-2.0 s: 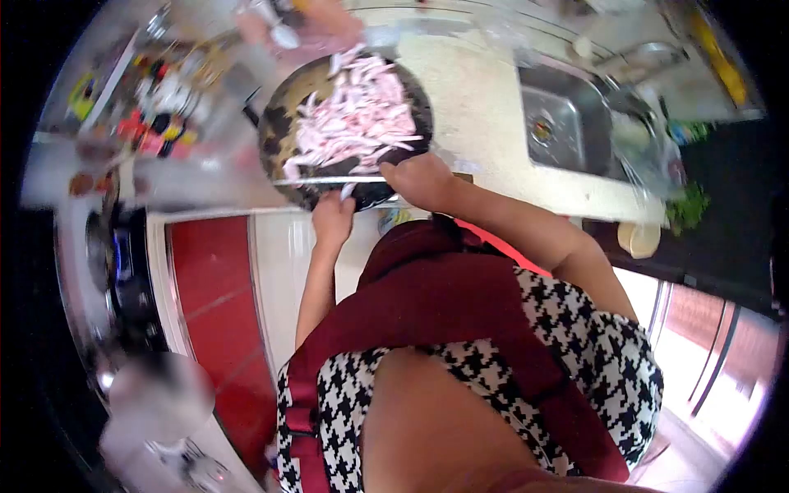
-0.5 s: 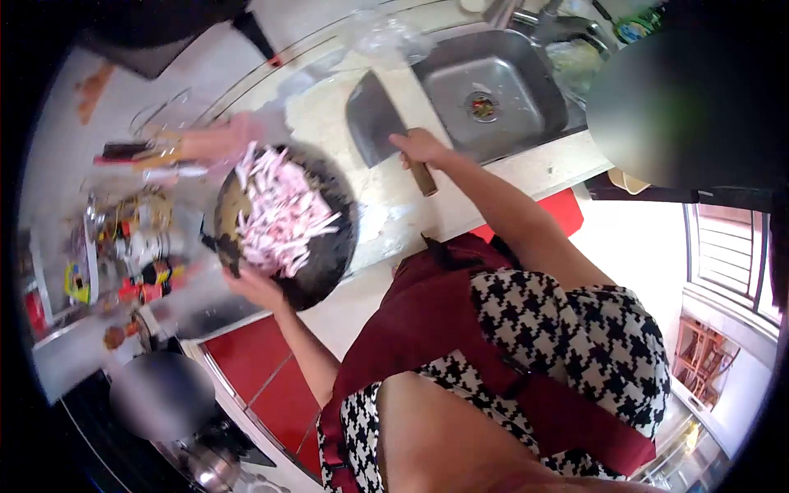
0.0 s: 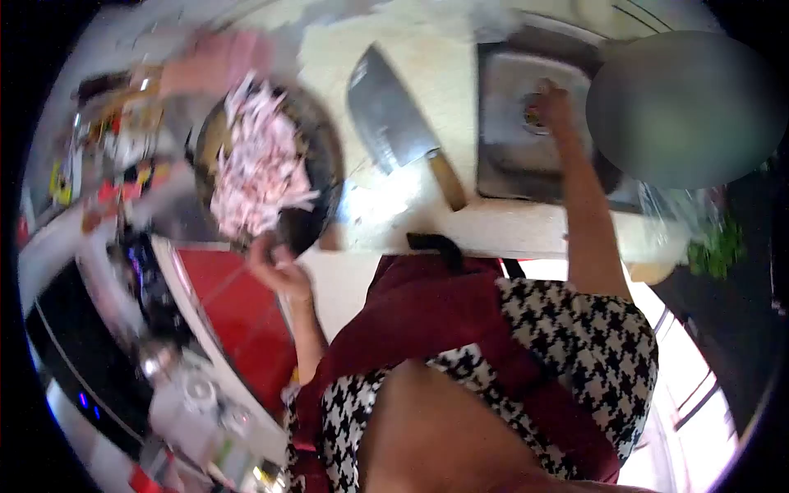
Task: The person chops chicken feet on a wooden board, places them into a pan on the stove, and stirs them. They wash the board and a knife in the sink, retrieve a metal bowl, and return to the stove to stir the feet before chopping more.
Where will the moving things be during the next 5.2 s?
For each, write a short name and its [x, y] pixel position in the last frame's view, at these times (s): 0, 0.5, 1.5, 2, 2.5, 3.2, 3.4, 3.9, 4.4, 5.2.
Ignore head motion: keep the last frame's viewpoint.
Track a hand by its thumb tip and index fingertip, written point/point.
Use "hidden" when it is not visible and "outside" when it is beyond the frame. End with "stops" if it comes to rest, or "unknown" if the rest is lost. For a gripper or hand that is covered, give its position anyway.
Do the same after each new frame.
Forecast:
metal spatula with black handle: hidden hidden hidden hidden hidden hidden [135, 279] [135, 279] [112, 281] [123, 286]
handful of chicken feet: hidden hidden hidden [255, 189] [193, 210] [100, 281] [122, 267] [123, 271] stops
left hand: [277, 248]/[260, 240] [393, 212]/[370, 184] [249, 220]/[209, 217] [233, 212]/[209, 202] [169, 245]/[158, 237] [97, 288]/[95, 287] [105, 278]/[111, 272] [128, 337]/[127, 337] [150, 336]/[150, 335] [164, 311]/[164, 310]
right hand: [534, 97]/[538, 88] [542, 94]/[543, 85] [291, 166]/[286, 146] [230, 205]/[229, 190] [167, 236]/[168, 216] [93, 287]/[94, 283] [103, 277]/[111, 274] [127, 294]/[137, 294] [103, 295]/[103, 287] [120, 295]/[118, 295]

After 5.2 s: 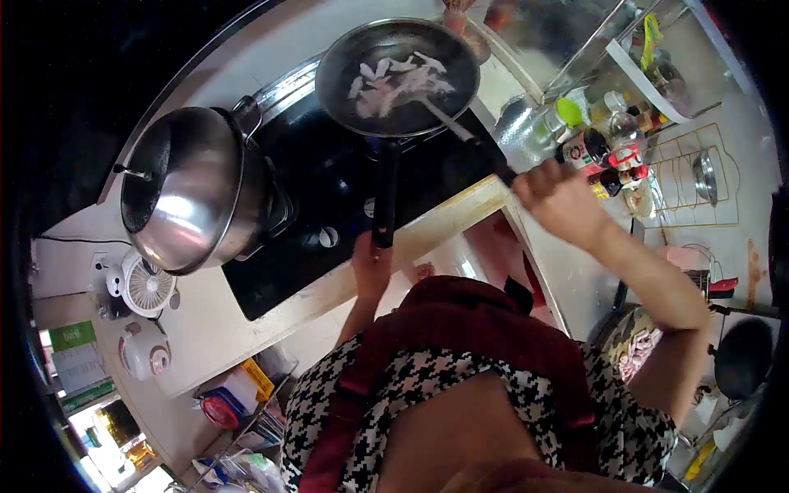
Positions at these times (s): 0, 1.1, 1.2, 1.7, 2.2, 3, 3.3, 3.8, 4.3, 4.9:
metal spatula with black handle: [461, 132] hidden hidden hidden hidden hidden [446, 157] stops
handful of chicken feet: hidden hidden hidden [653, 354] [650, 357] [684, 362] [658, 278] [423, 77] hidden hidden
left hand: [388, 241]/[382, 233] [637, 367]/[650, 352] [650, 361]/[661, 347] [645, 359]/[653, 348] [648, 359]/[653, 354] [686, 370]/[691, 364] [664, 285]/[670, 270] [419, 39]/[411, 59] [639, 128]/[629, 108] [614, 374]/[644, 358]
right hand: [535, 195]/[537, 190] [642, 401]/[645, 399] [650, 385]/[655, 383] [660, 361]/[661, 354] [651, 360]/[656, 362] [682, 364]/[688, 356] [672, 278]/[671, 262] [441, 34]/[426, 48] [626, 242]/[629, 231] [606, 391]/[621, 388]

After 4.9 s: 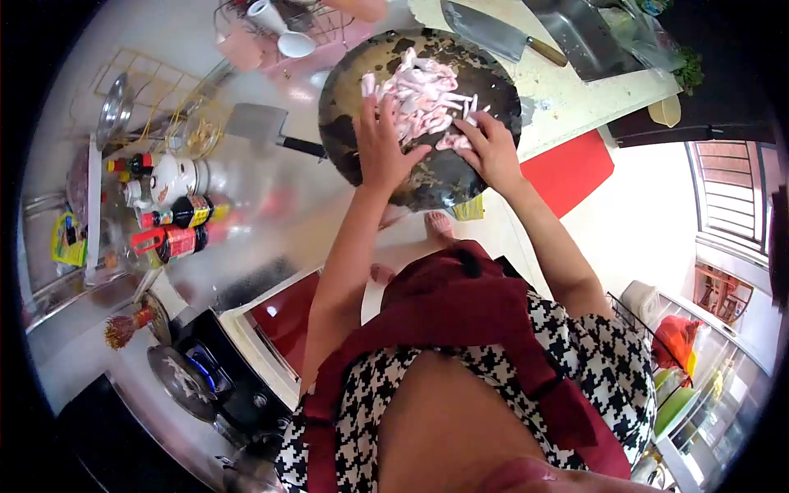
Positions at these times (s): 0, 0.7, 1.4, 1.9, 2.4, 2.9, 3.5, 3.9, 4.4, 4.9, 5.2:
handful of chicken feet: [419, 89] [418, 62] [273, 116] [161, 383] hidden hidden hidden hidden hidden hidden hidden
handful of chicken feet: hidden hidden [407, 117] [407, 117] [407, 117] [407, 117] [407, 108] [408, 106] [401, 81] [401, 45] [152, 163]
left hand: [425, 148]/[387, 97] [418, 60]/[415, 51] [261, 121]/[256, 109] [152, 398]/[149, 390] [146, 418]/[144, 415] [369, 200]/[329, 162] [411, 132]/[362, 95] [413, 116]/[378, 86] [400, 88]/[401, 84] [396, 62]/[394, 60] [155, 214]/[151, 214]
right hand: [463, 153]/[461, 123] [418, 57]/[423, 48] [282, 82]/[279, 75] [144, 380]/[146, 378] [134, 366]/[141, 361] [445, 185]/[460, 138] [421, 94]/[399, 69] [428, 76]/[422, 60] [407, 84]/[406, 76] [417, 46]/[396, 49] [181, 139]/[169, 151]

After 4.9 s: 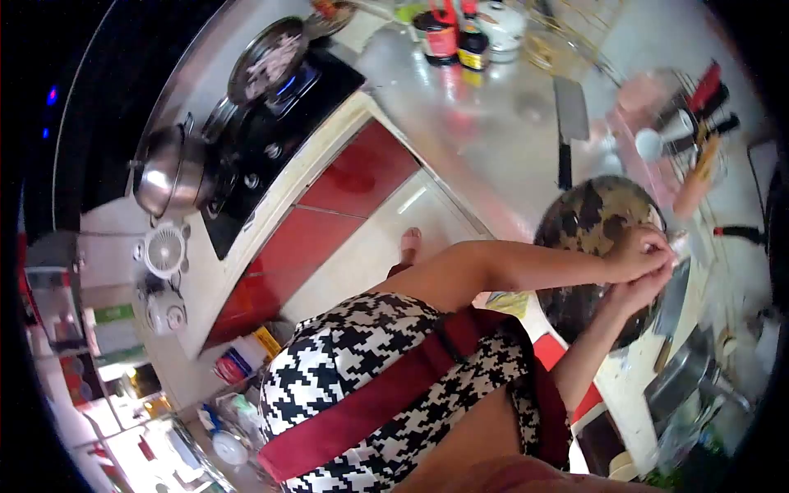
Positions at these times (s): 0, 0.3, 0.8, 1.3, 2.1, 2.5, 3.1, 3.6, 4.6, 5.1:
metal spatula with black handle: [275, 92] [275, 92] [275, 92] [263, 83] [266, 57] [266, 62] [253, 69] [241, 73] [239, 91] hidden
handful of chicken feet: [672, 253] [605, 57] [264, 35] hidden hidden hidden hidden hidden hidden hidden
left hand: [666, 258]/[666, 255] [586, 71]/[585, 66] [236, 28]/[251, 21] [200, 82]/[205, 81] [220, 237]/[221, 235] [211, 230]/[213, 228] [209, 182]/[211, 179] [215, 176]/[217, 173] [297, 175]/[303, 172] [458, 258]/[462, 250]
right hand: [668, 261]/[664, 244] [623, 89]/[606, 69] [258, 14]/[254, 23] [278, 104]/[285, 86] [297, 46]/[293, 37] [289, 59]/[287, 49] [282, 65]/[281, 51] [274, 73]/[270, 56] [313, 138]/[324, 128] [644, 365]/[651, 365]

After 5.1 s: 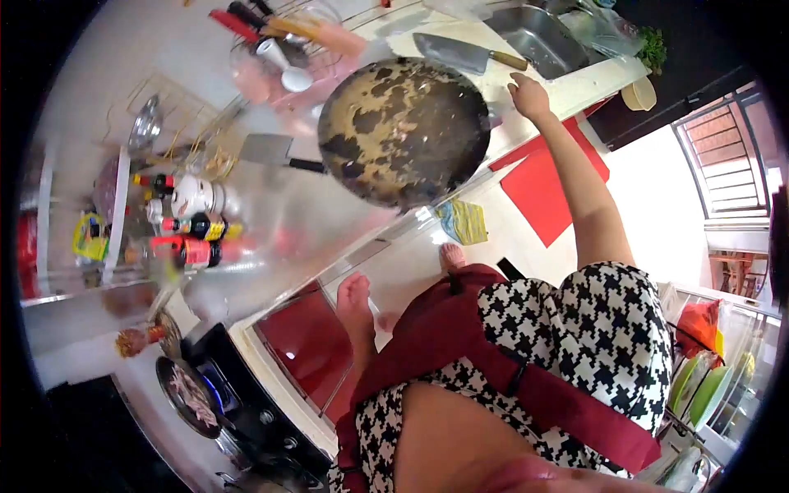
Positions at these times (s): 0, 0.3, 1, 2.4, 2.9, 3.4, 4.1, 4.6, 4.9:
cleaver with wooden handle: [459, 53] [459, 53] [559, 39] [520, 23] [519, 27] [517, 23] [515, 35] [579, 67] [619, 172]
left hand: [362, 281]/[358, 275] [369, 232]/[367, 227] [551, 49]/[555, 53] [527, 29]/[522, 26] [532, 30]/[529, 26] [518, 22]/[522, 19] [523, 35]/[525, 34] [597, 84]/[592, 77] [605, 154]/[605, 151]
right hand: [509, 82]/[510, 73] [508, 60]/[506, 48] [573, 63]/[571, 77] [527, 30]/[523, 16] [536, 23]/[541, 14] outside [569, 18]/[566, 13] [577, 101]/[574, 100] [603, 183]/[602, 183]

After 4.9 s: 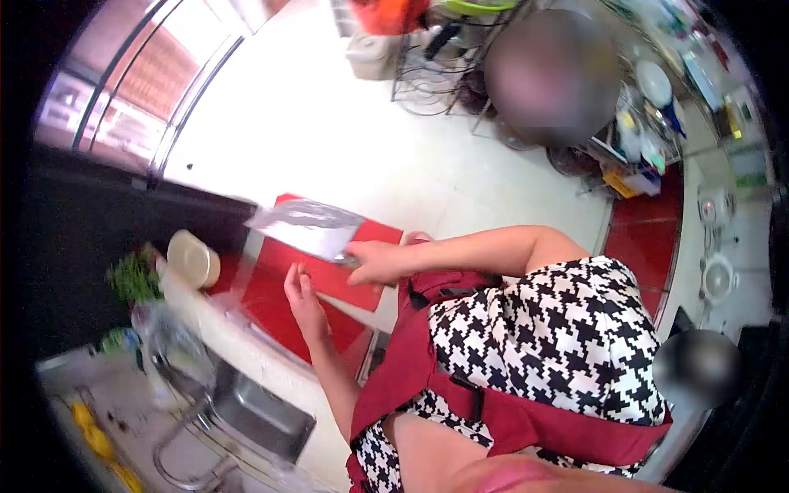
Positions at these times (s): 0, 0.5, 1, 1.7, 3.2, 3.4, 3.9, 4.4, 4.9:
cleaver with wooden handle: [311, 229] [570, 183] [655, 115] [657, 89] hidden hidden hidden hidden hidden
left hand: [303, 276]/[294, 265] [359, 250]/[357, 251] [398, 212]/[393, 210] [502, 197]/[493, 195] [513, 202]/[503, 202] [512, 203]/[502, 203] [511, 205]/[501, 205] [512, 205]/[502, 205] [500, 219]/[485, 221]
right hand: [352, 283]/[345, 261] [548, 221]/[555, 222] [652, 165]/[661, 152] [659, 95]/[657, 87] [640, 40]/[634, 39] [632, 37]/[628, 34] [613, 33]/[614, 27] [600, 17]/[602, 12] [578, 20]/[579, 12]

